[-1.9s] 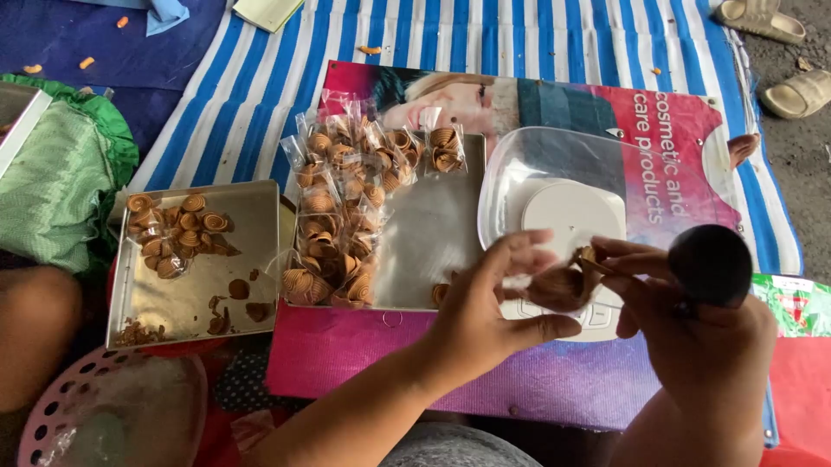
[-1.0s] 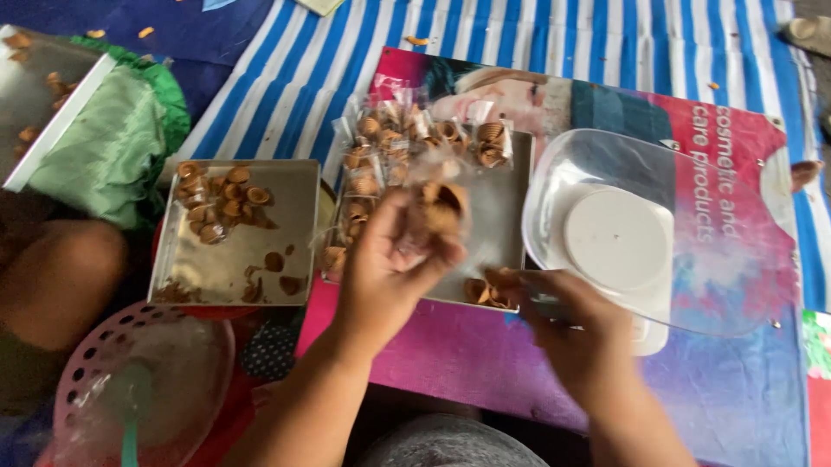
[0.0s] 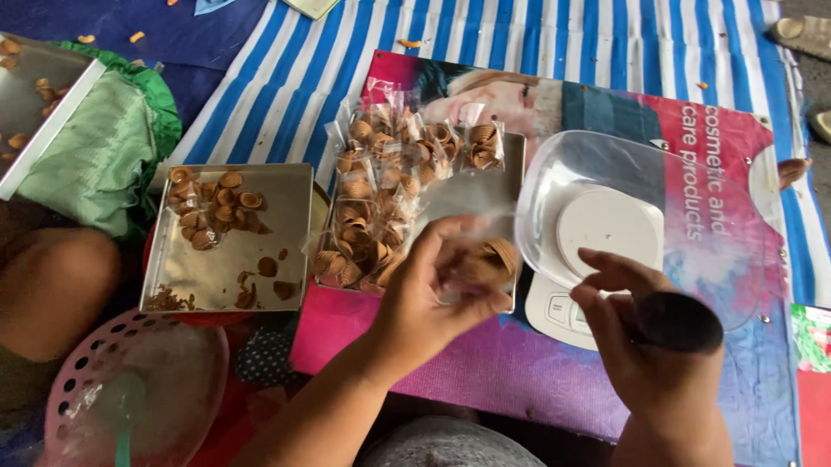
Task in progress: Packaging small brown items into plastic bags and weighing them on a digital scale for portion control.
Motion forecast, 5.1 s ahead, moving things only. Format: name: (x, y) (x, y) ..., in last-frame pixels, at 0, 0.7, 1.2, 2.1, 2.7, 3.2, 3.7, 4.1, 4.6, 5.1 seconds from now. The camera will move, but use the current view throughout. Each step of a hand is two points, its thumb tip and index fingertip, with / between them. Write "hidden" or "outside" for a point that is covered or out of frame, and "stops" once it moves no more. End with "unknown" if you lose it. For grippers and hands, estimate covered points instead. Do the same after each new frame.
black plastic spoon: (665, 324) (716, 259) (633, 234) (687, 229) (642, 236) (664, 249) (614, 341) (534, 317) (541, 284) (525, 304)
small clear bag of brown snacks: (480, 263) (647, 240) (602, 260) (604, 259) (604, 259) (621, 248) (508, 304) (483, 306) (487, 295) (471, 298)
left hand: (504, 308)/(478, 232) (540, 292)/(510, 209) (523, 279)/(509, 220) (535, 268)/(528, 222) (534, 260)/(529, 219) (521, 271)/(524, 241) (517, 354)/(525, 283) (511, 341)/(512, 281) (505, 335)/(503, 279) (510, 327)/(509, 274)
right hand: (583, 292)/(591, 259) (669, 263)/(694, 254) (632, 259)/(635, 254) (676, 252)/(683, 241) (634, 265)/(640, 253) (666, 253)/(670, 254) (589, 316)/(560, 294) (552, 324)/(529, 288) (542, 310)/(556, 300) (549, 302)/(523, 280)

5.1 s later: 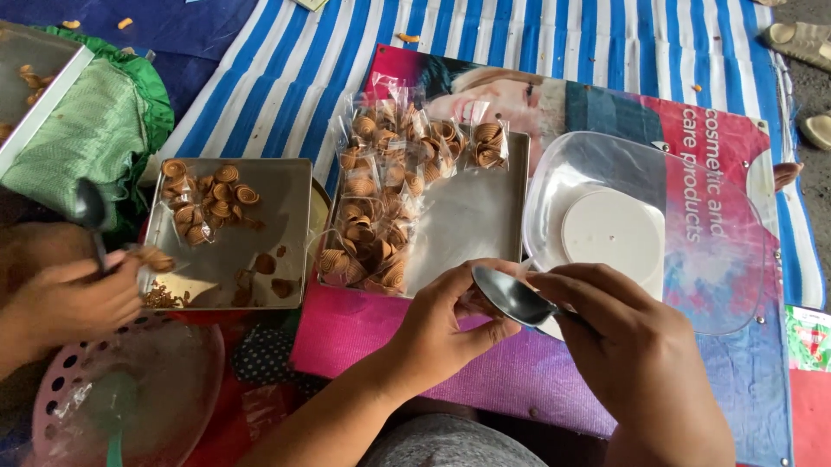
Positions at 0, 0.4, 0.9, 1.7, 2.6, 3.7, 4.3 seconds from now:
black plastic spoon: (535, 305) (506, 283) (563, 396) (645, 438) (608, 239) (697, 214) (698, 212)
small clear bag of brown snacks: (480, 298) (499, 302) (433, 257) (466, 270) (597, 268) (595, 259) (595, 259)
left hand: (520, 329)/(520, 275) (520, 325)/(519, 275) (454, 280)/(446, 235) (482, 298)/(479, 250) (533, 293)/(512, 224) (524, 408)/(520, 406) (369, 392)/(359, 408)
right hand: (559, 303)/(534, 281) (540, 294)/(537, 288) (568, 392)/(566, 319) (566, 360)/(576, 344) (624, 262)/(630, 263) (690, 239)/(685, 229) (699, 236)/(689, 222)

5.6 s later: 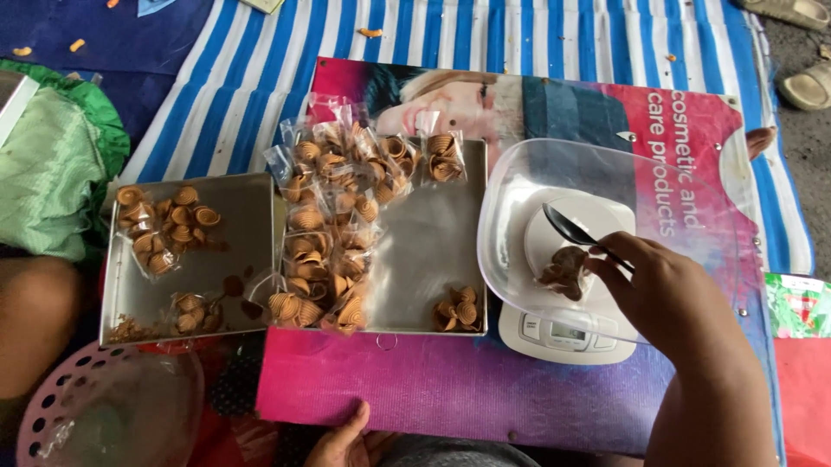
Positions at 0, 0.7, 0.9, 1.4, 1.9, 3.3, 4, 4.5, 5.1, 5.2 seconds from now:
black plastic spoon: (584, 237) (574, 392) outside (489, 460) (488, 450) (494, 425) (489, 411) (469, 372) stops
small clear bag of brown snacks: (566, 270) (539, 339) (478, 407) (433, 395) (459, 113) (480, 157) (458, 163) stops
left hand: (366, 403)/(386, 399) outside/(406, 406) outside/(476, 335) (459, 451)/(466, 399) (481, 146)/(463, 116) (482, 185)/(471, 125) (341, 144)/(349, 107) (234, 318)/(259, 304) (268, 284)/(285, 262) (266, 284)/(282, 260)
right hand: (594, 265)/(597, 259) (574, 443)/(582, 369) (525, 465)/(510, 423) (510, 464)/(481, 426) (510, 423)/(488, 399) (501, 414)/(491, 385) (507, 398)/(486, 375) (492, 376)/(476, 341) (483, 372)/(476, 325) (486, 370)/(477, 327)

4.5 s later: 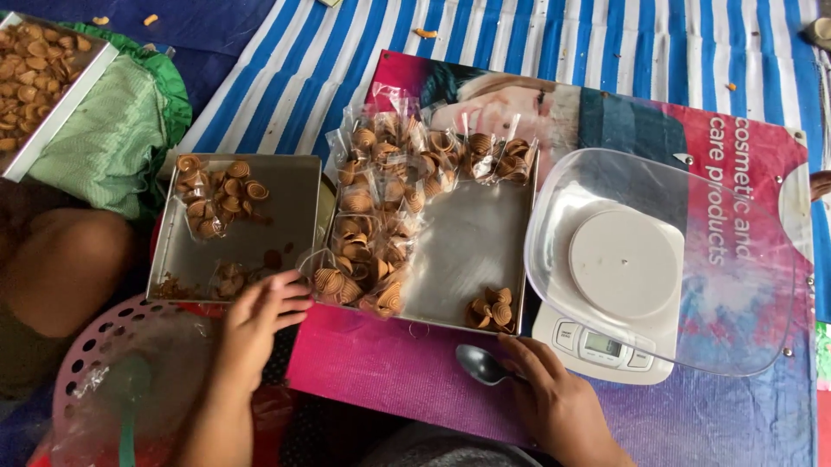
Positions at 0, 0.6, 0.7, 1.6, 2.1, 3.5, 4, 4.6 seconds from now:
black plastic spoon: (493, 370) (490, 362) (495, 364) (488, 382) (487, 382) (572, 288) outside (827, 252)
small clear bag of brown snacks: (231, 278) (231, 278) (231, 278) (231, 267) (227, 266) (521, 298) (672, 289) (686, 299)
metal tray of bagged snacks: (428, 230) (447, 222) stops
left hand: (277, 284)/(299, 276) (315, 256)/(330, 238) (313, 255)/(327, 237) (254, 268)/(216, 244) (231, 251)/(227, 246) (492, 272)/(520, 275) (287, 224)/(302, 230) (213, 219)/(181, 207)
right hand: (516, 378)/(505, 340) (507, 372)/(506, 325) (510, 371)/(507, 326) (501, 382)/(493, 360) (497, 384)/(493, 362) (561, 298)/(567, 301) (736, 276)/(741, 286) (740, 283)/(745, 290)

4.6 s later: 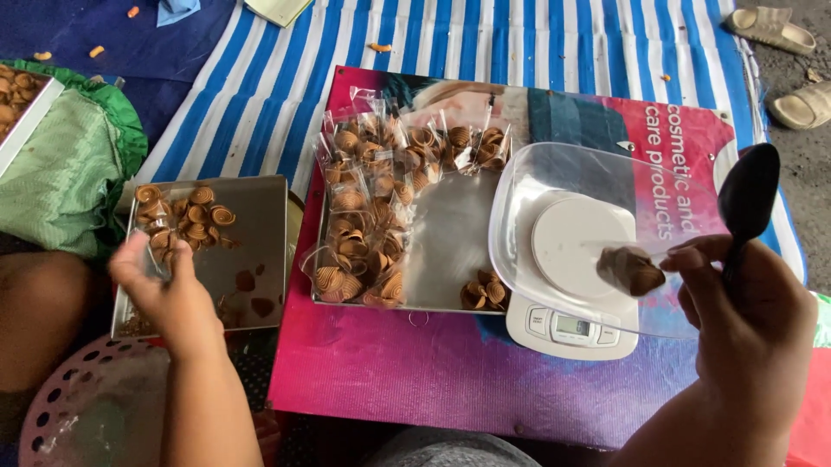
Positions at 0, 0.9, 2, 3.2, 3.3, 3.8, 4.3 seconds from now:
black plastic spoon: (744, 214) (620, 318) (624, 351) (651, 253) (657, 249) (645, 250) (602, 250)
small clear bag of brown snacks: (631, 270) (559, 326) (572, 302) (594, 251) (594, 251) (594, 251) (582, 255)
left hand: (177, 245)/(142, 236) (576, 379)/(570, 316) (577, 345)/(572, 281) (526, 268)/(522, 233) (524, 266)/(519, 232) (520, 266)/(515, 234) (508, 291)/(508, 259)
right hand: (679, 250)/(683, 257) (624, 322)/(603, 292) (642, 332)/(616, 322) (648, 267)/(652, 254) (657, 267)/(659, 251) (642, 274)/(643, 275) (602, 277)/(612, 276)

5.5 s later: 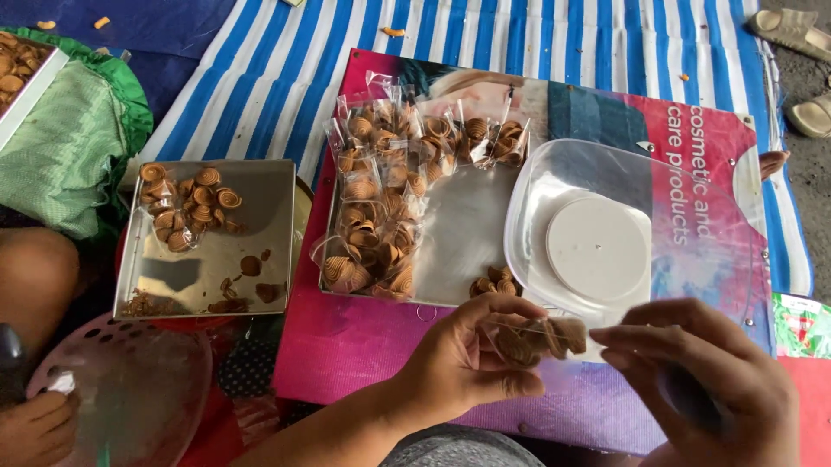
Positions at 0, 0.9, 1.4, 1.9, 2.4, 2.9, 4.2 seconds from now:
black plastic spoon: (688, 396) (668, 408) (638, 403) (588, 420) (561, 411) (542, 452) (509, 438)
small clear bag of brown snacks: (535, 339) (514, 336) (523, 348) (528, 353) (517, 346) (517, 394) (484, 158)
left hand: (536, 394)/(538, 318) (528, 372)/(532, 312) (520, 367)/(549, 333) (531, 379)/(555, 342) (528, 377)/(541, 322) (504, 428)/(527, 348) (486, 161)/(488, 152)
right hand: (606, 354)/(599, 343) (593, 360)/(598, 330) (644, 369)/(609, 328) (609, 393)/(562, 366) (570, 397)/(559, 375) (564, 450)/(551, 403) (549, 403)/(514, 379)

